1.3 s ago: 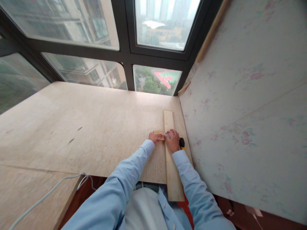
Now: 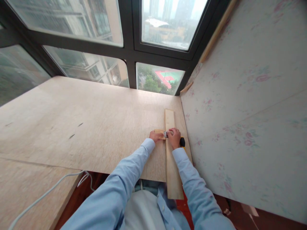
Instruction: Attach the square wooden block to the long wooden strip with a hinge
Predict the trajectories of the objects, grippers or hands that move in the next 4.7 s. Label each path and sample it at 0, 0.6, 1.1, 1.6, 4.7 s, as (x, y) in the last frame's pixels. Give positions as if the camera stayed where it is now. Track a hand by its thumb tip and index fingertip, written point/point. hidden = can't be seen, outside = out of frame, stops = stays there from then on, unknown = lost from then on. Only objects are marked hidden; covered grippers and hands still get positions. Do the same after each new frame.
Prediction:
right hand: (169, 131)/(169, 131) (169, 131)/(169, 131) (166, 132)/(169, 131) (169, 131)/(169, 131) (158, 128)/(160, 122)

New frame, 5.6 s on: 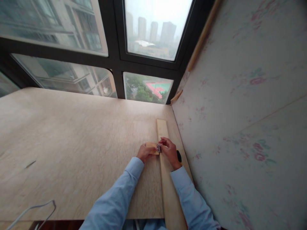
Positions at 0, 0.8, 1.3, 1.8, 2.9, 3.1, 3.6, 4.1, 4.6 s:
yellow and black screwdriver: (179, 157) (179, 157) (179, 157) (179, 160) (186, 134) (179, 130) (173, 128) (171, 128) (169, 128)
right hand: (160, 144)/(160, 138) (159, 145)/(156, 142) (159, 144)/(157, 142) (179, 152)/(178, 146) (188, 135)/(189, 128) (178, 130)/(181, 126) (172, 130)/(173, 125) (172, 129)/(172, 124) (170, 130)/(170, 125)

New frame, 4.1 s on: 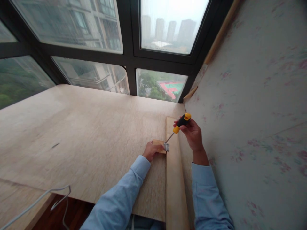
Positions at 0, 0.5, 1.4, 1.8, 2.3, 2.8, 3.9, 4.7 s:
yellow and black screwdriver: (180, 124) (178, 125) (175, 129) (177, 128) (176, 129) (179, 130) (177, 130) (176, 128)
right hand: (181, 126)/(181, 120) (179, 126)/(179, 121) (172, 135)/(180, 123) (173, 129)/(178, 120) (170, 133)/(178, 126) (175, 133)/(178, 121) (172, 134)/(175, 124) (168, 133)/(176, 125)

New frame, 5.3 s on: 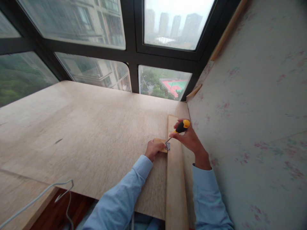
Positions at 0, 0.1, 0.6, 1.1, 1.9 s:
yellow and black screwdriver: (179, 129) (180, 129) (179, 125) (179, 128) (187, 127)
right hand: (170, 134)/(178, 122) (173, 136)/(179, 122) (171, 130)/(177, 124) (169, 131)/(179, 121) (183, 127)/(187, 126)

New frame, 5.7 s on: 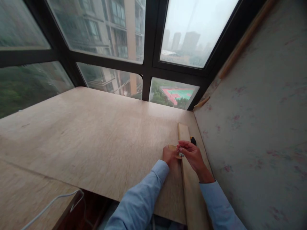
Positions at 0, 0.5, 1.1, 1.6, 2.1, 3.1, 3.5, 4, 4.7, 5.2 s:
yellow and black screwdriver: (194, 142) (194, 142) (194, 142) (194, 142) (194, 142) (195, 145) (203, 138) (212, 145) (206, 148) (203, 148)
right hand: (179, 148)/(179, 142) (185, 150)/(184, 146) (183, 153)/(181, 150) (181, 154)/(181, 152) (184, 153)/(181, 153) (196, 149)/(194, 149) (205, 145)/(201, 144) (207, 149)/(209, 141) (201, 152)/(203, 145) (195, 151)/(197, 146)

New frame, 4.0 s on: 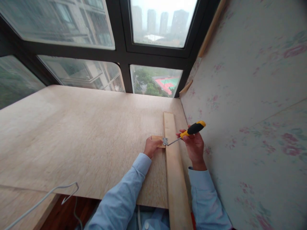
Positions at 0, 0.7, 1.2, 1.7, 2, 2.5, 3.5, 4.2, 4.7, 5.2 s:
yellow and black screwdriver: (189, 131) (183, 135) (182, 135) (177, 131) (176, 127) (176, 130) stops
right hand: (185, 136)/(188, 127) (178, 140)/(181, 132) (173, 140)/(177, 134) (172, 135)/(176, 127) (168, 130)/(175, 124) (169, 133)/(175, 122) (171, 135)/(174, 121) (173, 137)/(174, 119) (174, 136)/(175, 116) (174, 135)/(175, 120)

